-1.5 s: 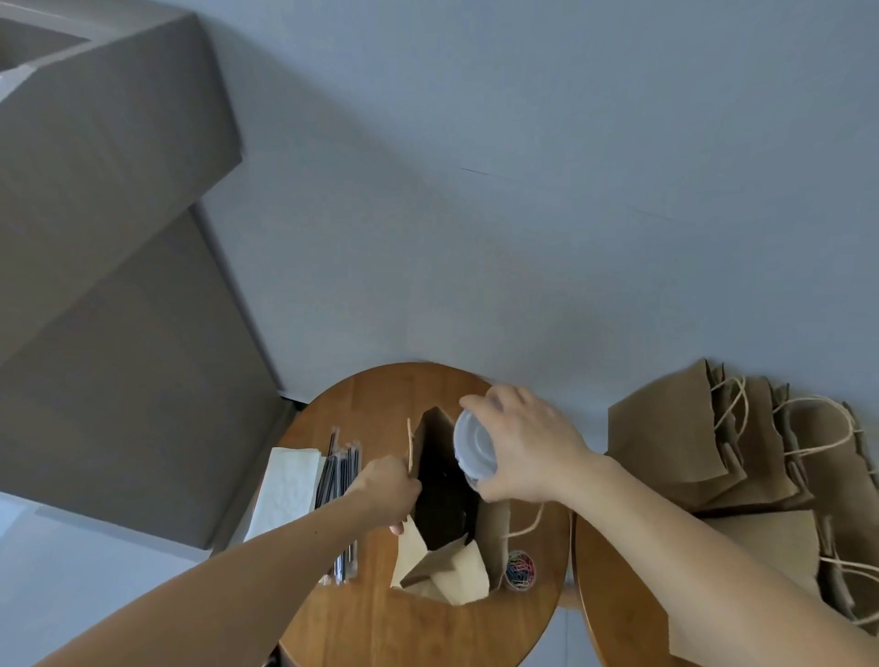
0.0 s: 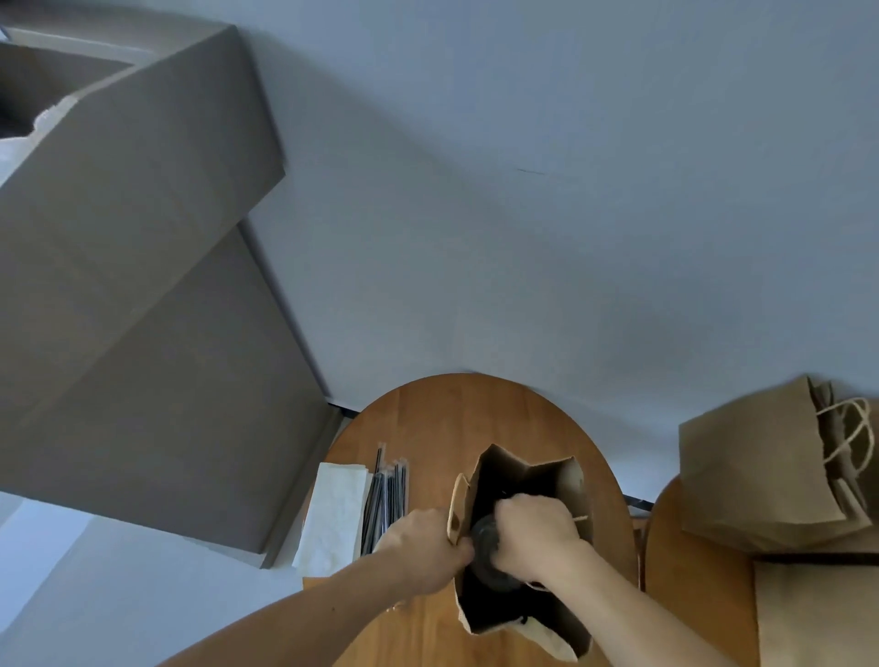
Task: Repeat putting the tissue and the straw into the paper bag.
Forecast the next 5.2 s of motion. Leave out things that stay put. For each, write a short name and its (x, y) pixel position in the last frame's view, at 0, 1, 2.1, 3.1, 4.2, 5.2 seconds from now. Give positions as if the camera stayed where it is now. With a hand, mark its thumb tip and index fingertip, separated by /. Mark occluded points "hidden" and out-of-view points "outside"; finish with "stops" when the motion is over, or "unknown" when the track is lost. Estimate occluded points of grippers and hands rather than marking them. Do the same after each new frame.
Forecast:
white tissue: (334, 517) (334, 517) (334, 517) (337, 505) (340, 456) (342, 466)
wrapped black straw: hidden hidden hidden (367, 515) (366, 461) (380, 465)
left hand: (474, 538)/(462, 554) (301, 488)/(299, 476) (299, 512)/(301, 500) (321, 493)/(321, 490) (322, 433)/(329, 439) (324, 445)/(334, 452)
right hand: (490, 540)/(501, 533) (353, 500)/(361, 514) (356, 532)/(359, 550) (363, 498)/(369, 505) (363, 467)/(368, 454) (368, 484)/(371, 483)

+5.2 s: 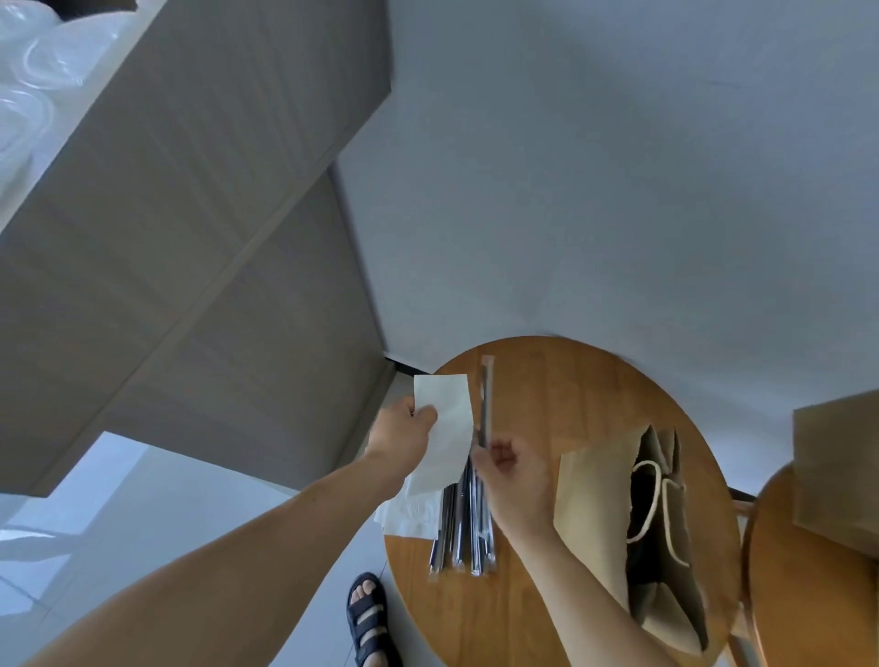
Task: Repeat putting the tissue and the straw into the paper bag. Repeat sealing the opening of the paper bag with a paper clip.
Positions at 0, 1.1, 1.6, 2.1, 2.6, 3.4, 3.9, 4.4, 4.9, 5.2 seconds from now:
brown paper bag: (632, 534) (632, 534) (621, 547) (642, 574) (638, 534) (633, 540) (627, 524) (615, 530) (613, 506) (617, 497)
white tissue: (442, 430) (726, 363) (680, 394) (645, 464) (597, 522) (644, 546) hidden hidden hidden hidden
wrapped black straw: (486, 433) (733, 379) (678, 394) (631, 470) (603, 523) (646, 542) hidden hidden hidden hidden
left hand: (427, 407)/(436, 415) (744, 334)/(734, 316) (652, 560)/(607, 535) (591, 502)/(593, 533) (581, 500)/(582, 533) (638, 537)/(611, 506) (709, 607)/(662, 562) (620, 486)/(624, 514) (633, 461)/(632, 477) (625, 447)/(623, 449)
right hand: (473, 452)/(477, 452) (701, 378)/(711, 368) (674, 396)/(676, 396) (643, 499)/(643, 496) (608, 508)/(595, 521) (721, 470)/(712, 449) (694, 508)/(702, 553) (696, 489)/(693, 437) (691, 470)/(694, 471) (771, 506)/(762, 501)

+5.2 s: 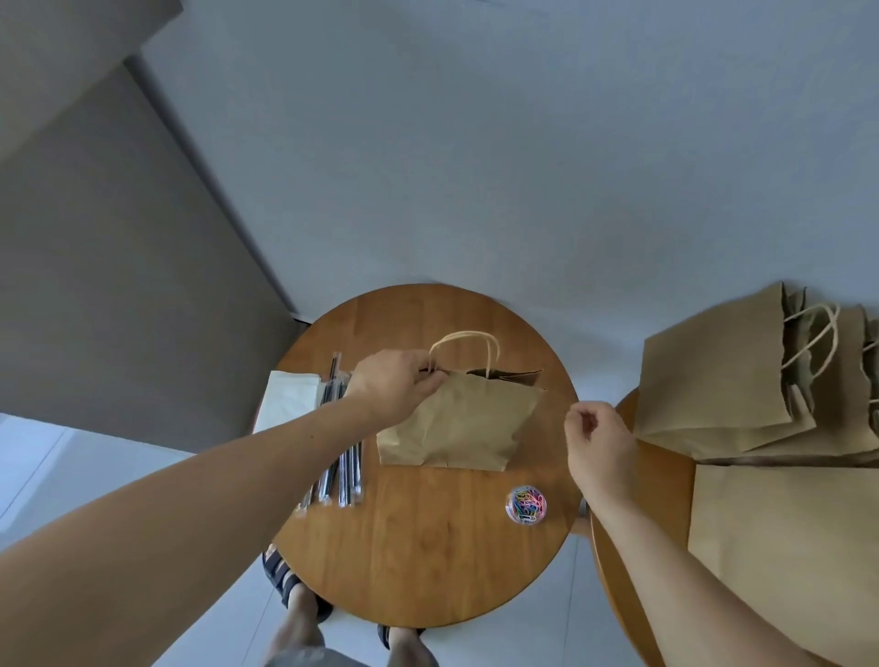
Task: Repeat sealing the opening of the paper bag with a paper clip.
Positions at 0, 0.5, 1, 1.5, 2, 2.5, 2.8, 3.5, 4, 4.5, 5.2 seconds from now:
brown paper bag: (457, 421) (464, 420) (465, 421) (463, 422) (444, 427) (445, 424) (445, 424) (448, 425) (444, 427) (456, 422) (419, 365)
yellow paper clip: hidden hidden (524, 498) (518, 461) (470, 395) (456, 365) (451, 366) (451, 374) (452, 378) (451, 383) (409, 285)
left hand: (442, 369)/(445, 373) (446, 375)/(443, 385) (448, 377)/(446, 387) (447, 376)/(452, 382) (440, 372)/(441, 381) (445, 370)/(445, 376) (446, 367)/(443, 375) (445, 369)/(433, 385) (442, 371)/(443, 376) (390, 401)/(396, 377) (311, 317)/(318, 321)
right hand: (576, 414)/(570, 410) (530, 494)/(534, 500) (533, 498)/(533, 504) (515, 465)/(521, 468) (472, 397)/(471, 380) (458, 364)/(454, 353) (455, 359)/(450, 354) (454, 369)/(461, 369) (457, 377)/(460, 366) (509, 413)/(517, 372) (518, 308)/(512, 315)

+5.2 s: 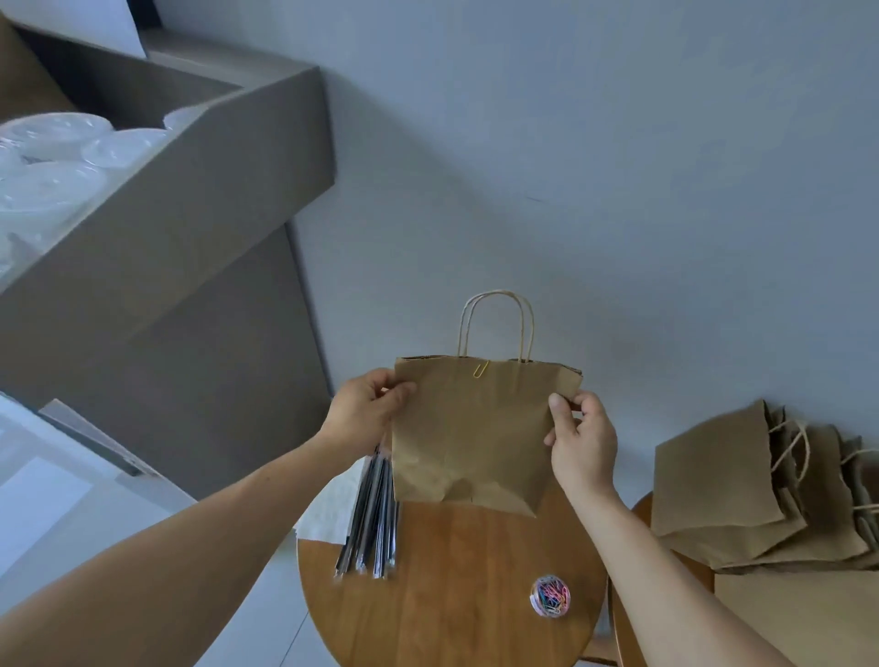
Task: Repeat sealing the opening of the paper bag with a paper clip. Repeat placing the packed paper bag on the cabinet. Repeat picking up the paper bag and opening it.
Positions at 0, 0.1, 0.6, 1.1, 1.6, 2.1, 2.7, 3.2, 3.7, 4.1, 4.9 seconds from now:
brown paper bag: (478, 432) (463, 412) (200, 353) hidden outside outside outside outside outside hidden hidden
yellow paper clip: (479, 370) (464, 345) (173, 131) hidden outside outside outside hidden hidden hidden hidden
left hand: (409, 386)/(413, 389) (385, 366)/(389, 372) outside/(7, 230) unknown
right hand: (555, 394)/(551, 399) (547, 373)/(545, 380) (382, 202)/(406, 204) outside outside outside outside outside outside (273, 276)/(363, 209) outside

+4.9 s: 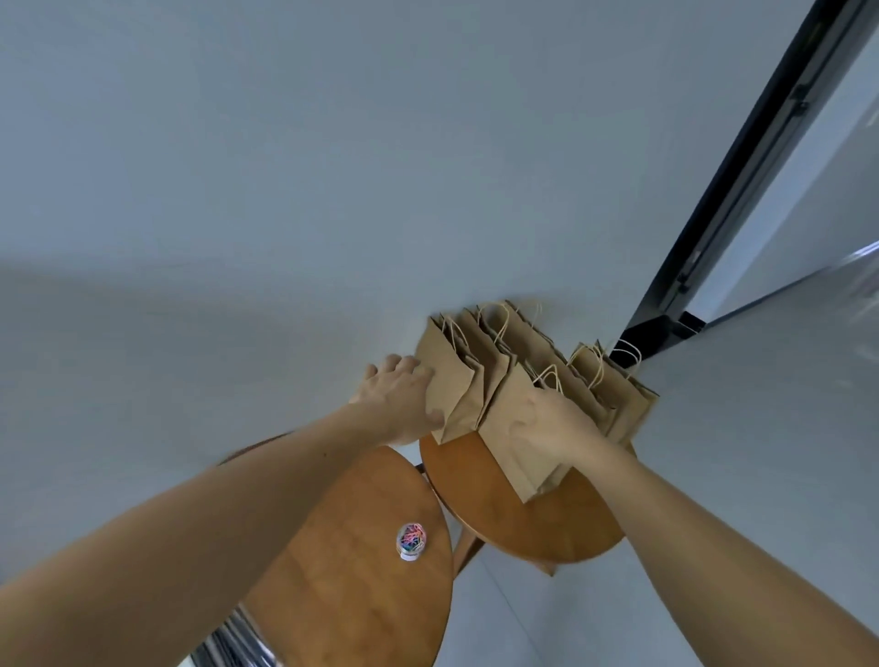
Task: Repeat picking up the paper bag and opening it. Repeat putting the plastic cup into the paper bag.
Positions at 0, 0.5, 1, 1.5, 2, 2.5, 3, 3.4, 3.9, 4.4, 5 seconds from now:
brown paper bag: (529, 437) (548, 418) (549, 427) (396, 473) (310, 529) (318, 518) (317, 513) (312, 501) (291, 508) stops
left hand: (444, 407)/(432, 365) (516, 412)/(497, 385) (484, 424)/(461, 396) (360, 471)/(332, 436) (297, 532)/(263, 508) (325, 517)/(284, 512) (292, 520)/(285, 524) (253, 537)/(249, 548) (271, 538)/(237, 492) (70, 416)/(9, 371) unknown
right hand: (509, 426)/(522, 421) (567, 418)/(581, 418) (539, 403)/(549, 406) (401, 437)/(414, 437) (332, 516)/(337, 515) (325, 512)/(341, 509) (328, 496)/(335, 490) (354, 480)/(363, 480) (331, 476)/(314, 451) (164, 395)/(145, 369) outside

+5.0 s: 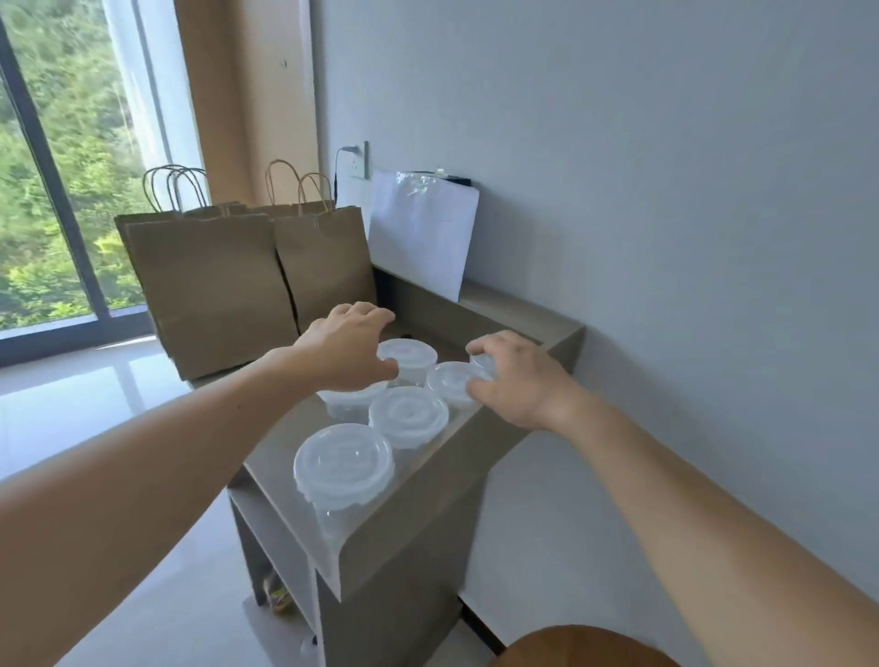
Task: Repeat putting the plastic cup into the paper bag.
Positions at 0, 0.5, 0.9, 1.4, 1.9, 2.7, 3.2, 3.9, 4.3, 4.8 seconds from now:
clear lidded plastic cup: (353, 400) (353, 400) (342, 394) (479, 291) (848, 605) outside outside outside outside outside
left hand: (396, 361)/(390, 309) (286, 375)/(285, 330) (288, 369)/(288, 325) (398, 309)/(398, 265) (723, 548)/(714, 480) outside outside outside outside outside
right hand: (468, 378)/(466, 344) (335, 418)/(328, 353) (335, 413)/(318, 352) (468, 306)/(484, 228) (843, 620)/(851, 517) outside outside outside outside outside

